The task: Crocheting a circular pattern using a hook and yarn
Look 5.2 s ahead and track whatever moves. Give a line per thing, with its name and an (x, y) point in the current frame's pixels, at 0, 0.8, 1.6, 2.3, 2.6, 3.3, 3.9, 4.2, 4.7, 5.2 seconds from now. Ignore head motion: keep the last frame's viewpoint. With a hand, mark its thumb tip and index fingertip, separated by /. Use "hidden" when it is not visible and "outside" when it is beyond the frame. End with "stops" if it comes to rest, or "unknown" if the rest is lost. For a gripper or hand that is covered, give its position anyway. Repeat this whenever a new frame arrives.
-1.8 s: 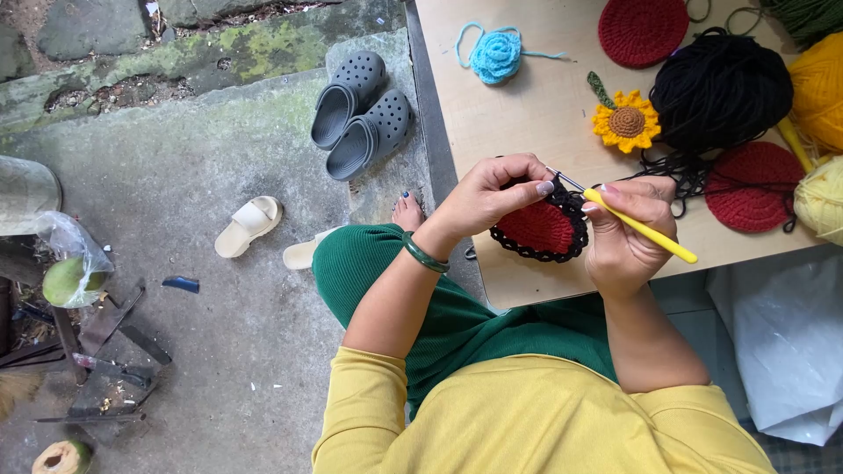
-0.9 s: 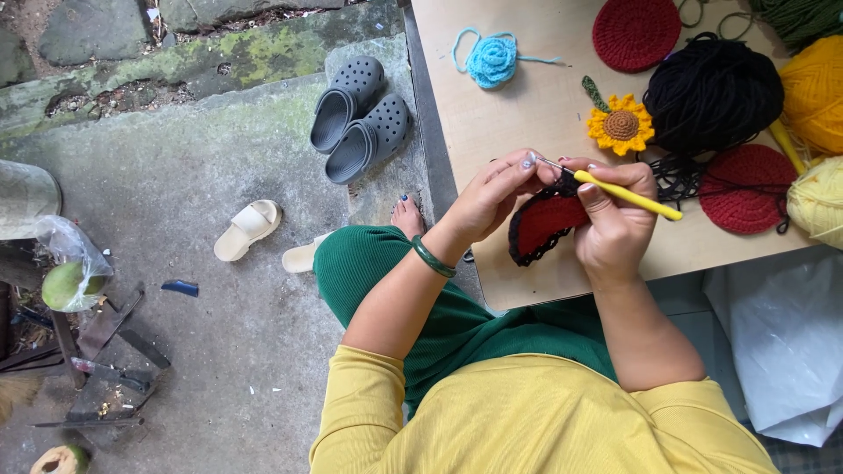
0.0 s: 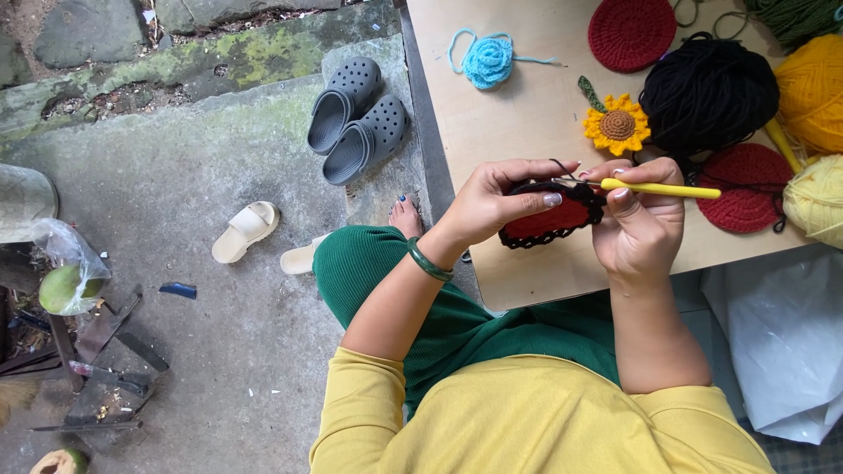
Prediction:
yellow crochet hook: (645, 188) (645, 208) (625, 257) (702, 243) (699, 185) (654, 204) (653, 196) (648, 202) (647, 196) (651, 203)
red crochet circle with black edging: (548, 216) (554, 210) (568, 223) (556, 223) (573, 217) (564, 231) (559, 235) (553, 241) (541, 251) (522, 261)
left hand: (563, 200)/(569, 165) (549, 201)/(570, 170) (588, 205)/(584, 161) (565, 208)/(582, 175) (578, 202)/(593, 175) (585, 202)/(571, 192) (580, 206)/(573, 168) (572, 218)/(570, 159) (572, 232)/(582, 167) (561, 250)/(591, 193)
right hand: (618, 186)/(624, 182) (605, 197)/(607, 199) (602, 224)/(611, 226) (647, 229)/(653, 228) (670, 184)/(669, 176) (621, 203)/(623, 198) (636, 199)/(628, 190) (626, 208)/(623, 202) (626, 205)/(624, 200) (623, 216)/(619, 213)

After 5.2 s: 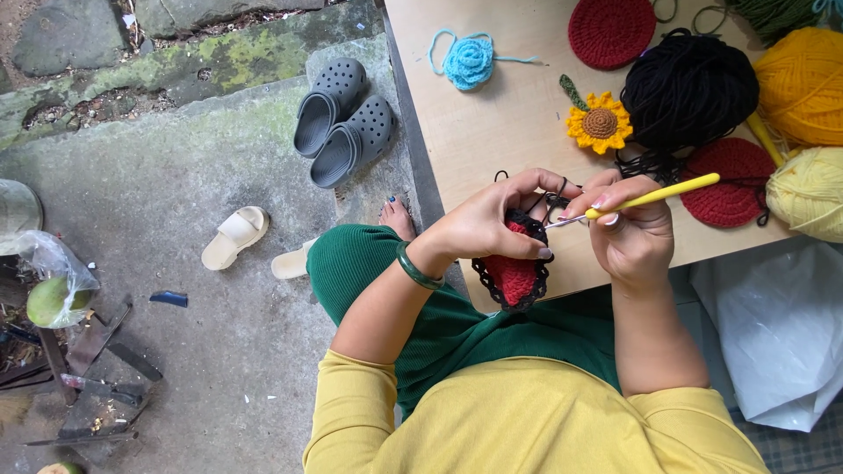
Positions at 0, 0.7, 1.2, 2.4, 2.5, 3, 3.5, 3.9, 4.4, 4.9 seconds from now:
yellow crochet hook: (637, 201) (631, 185) (630, 158) (597, 105) (594, 97) (567, 83) (557, 78) (609, 157) (611, 213) (604, 251)
red crochet circle with black edging: (511, 263) (507, 264) (545, 238) (537, 197) (541, 194) (537, 199) (533, 194) (524, 226) (515, 244) (516, 264)
left hand: (549, 251)/(577, 193) (546, 256)/(584, 193) (563, 207)/(553, 195) (529, 172)/(522, 190) (523, 164)/(519, 182) (511, 157)/(512, 177) (506, 150)/(508, 168) (549, 205)/(549, 164) (539, 220)/(542, 150) (546, 246)/(559, 171)
right hand: (611, 216)/(606, 212) (611, 201)/(602, 200) (594, 167)/(592, 161) (548, 161)/(548, 166) (571, 152)/(549, 157) (581, 151)/(552, 154) (573, 158)/(558, 173) (580, 161)/(572, 157) (558, 217)/(566, 199) (554, 245)/(568, 233)

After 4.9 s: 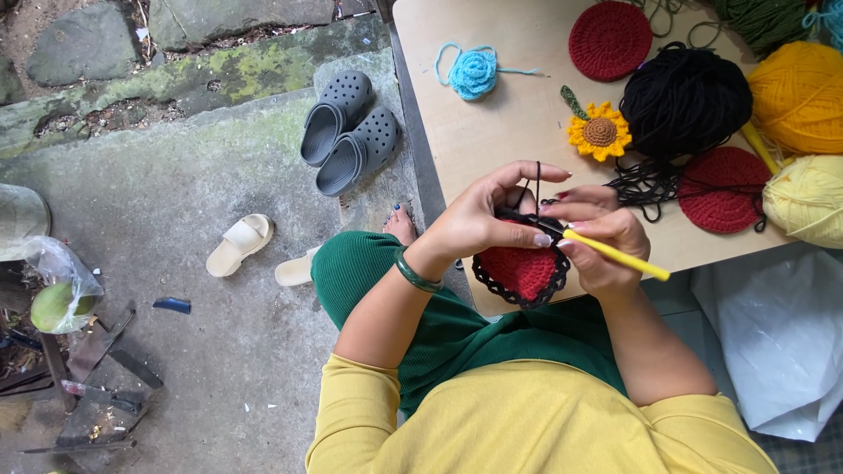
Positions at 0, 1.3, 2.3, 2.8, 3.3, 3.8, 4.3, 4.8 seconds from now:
yellow crochet hook: (606, 250) (599, 256) (607, 259) (642, 221) (666, 231) (640, 258) (657, 205) (631, 256)
red crochet circle with black edging: (520, 263) (541, 226) (549, 236) (547, 258) (545, 246) (544, 265) (550, 238) (552, 247)
left hand: (550, 245)/(562, 173) (545, 208)/(549, 160) (550, 213)/(560, 167) (557, 219)/(556, 155) (548, 218)/(552, 166) (564, 223)/(570, 157) (560, 211)/(565, 145) (573, 229)/(572, 160)
right hand: (558, 244)/(572, 233) (558, 229)/(576, 230) (565, 233)/(586, 231) (612, 222)/(615, 215) (602, 225)/(612, 222) (588, 249)/(601, 235) (640, 213)/(632, 205) (584, 242)/(600, 235)

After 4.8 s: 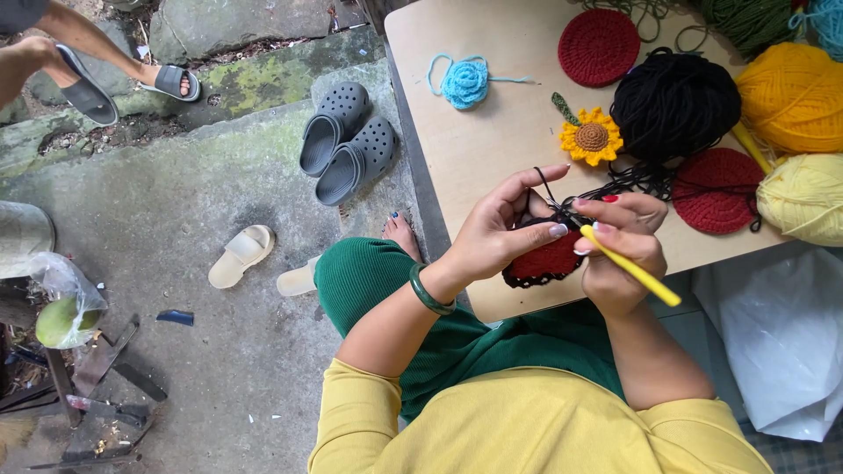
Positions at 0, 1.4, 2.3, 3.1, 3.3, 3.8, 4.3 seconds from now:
yellow crochet hook: (622, 259) (642, 237) (652, 254) (647, 247) (653, 244) (653, 251) (665, 236)
left hand: (565, 234)/(562, 166) (554, 225)/(543, 171) (550, 227)/(554, 183) (554, 230)/(554, 180) (553, 231)/(555, 184) (550, 230)/(555, 182) (549, 234)/(559, 188)
right hand: (576, 247)/(592, 240) (614, 235)/(619, 224) (610, 235)/(627, 241) (608, 238)/(630, 236) (611, 237)/(632, 234) (607, 237)/(628, 237) (616, 233)/(630, 229)

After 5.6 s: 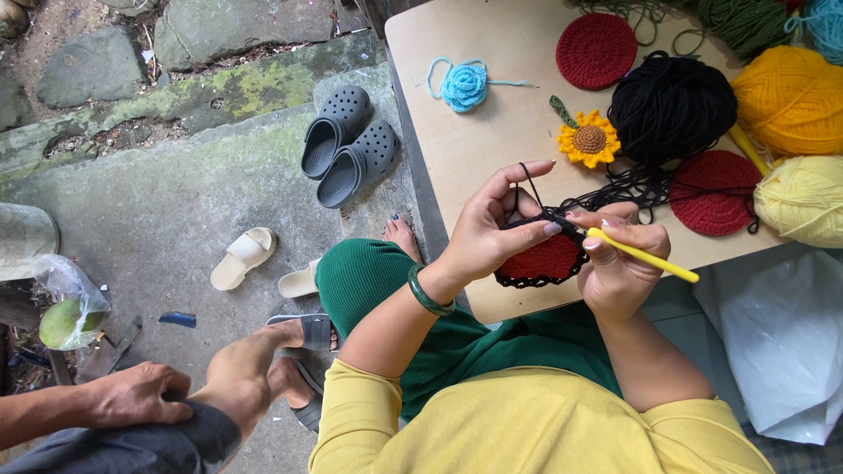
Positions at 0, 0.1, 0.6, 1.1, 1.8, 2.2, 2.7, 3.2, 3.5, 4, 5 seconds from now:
yellow crochet hook: (630, 250) (630, 256) (627, 268) (646, 252) (637, 221) (632, 243) (655, 216) (648, 234) (629, 274) (670, 209) (661, 231)
red crochet circle with black edging: (541, 255) (540, 255) (537, 261) (537, 263) (546, 254) (554, 238) (545, 256) (547, 237) (553, 260) (554, 238) (548, 245)
left hand: (555, 228)/(546, 162) (556, 229)/(546, 163) (556, 234)/(550, 164) (553, 239)/(557, 172) (559, 235)/(567, 181) (565, 223)/(561, 168) (562, 230)/(569, 183) (556, 227)/(568, 181) (577, 228)/(586, 176) (583, 229)/(589, 172) (567, 223)/(566, 172)
right hand: (586, 236)/(601, 234) (584, 239)/(598, 238) (580, 257)/(593, 252) (603, 248)/(606, 237) (609, 222)/(611, 219) (588, 226)/(599, 223) (622, 227)/(620, 218) (581, 226)/(590, 225) (579, 245)/(581, 244) (643, 219)/(631, 214) (627, 231)/(619, 225)

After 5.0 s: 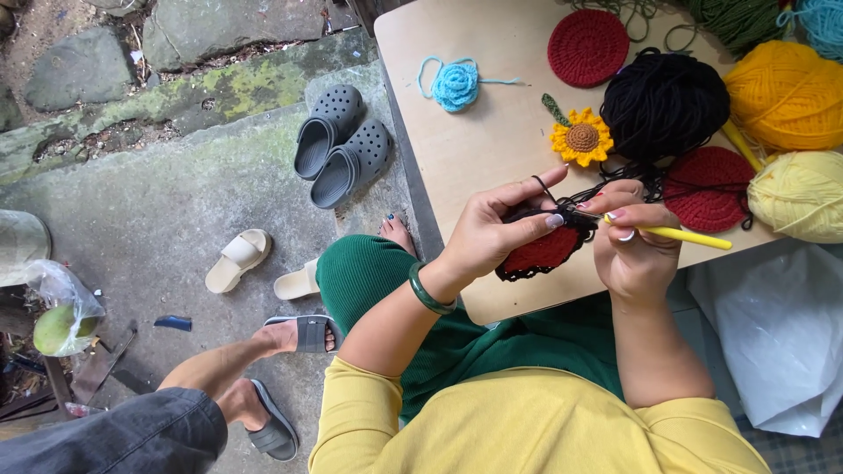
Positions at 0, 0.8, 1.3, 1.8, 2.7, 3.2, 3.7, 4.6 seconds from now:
yellow crochet hook: (655, 230) (660, 231) (664, 239) (662, 251) (651, 250) (661, 241) (666, 259) (662, 252)
left hand: (560, 223)/(559, 172) (559, 227)/(560, 175) (555, 227)/(563, 173) (554, 229)/(562, 173) (558, 231)/(547, 145) (558, 233)/(548, 144) (553, 236)/(548, 153) (559, 236)/(560, 159)
right hand: (621, 231)/(613, 225) (626, 229)/(613, 225) (620, 228)/(621, 229) (615, 229)/(613, 240) (605, 235)/(609, 235) (624, 237)/(613, 229) (619, 235)/(614, 250) (615, 241)/(615, 241)

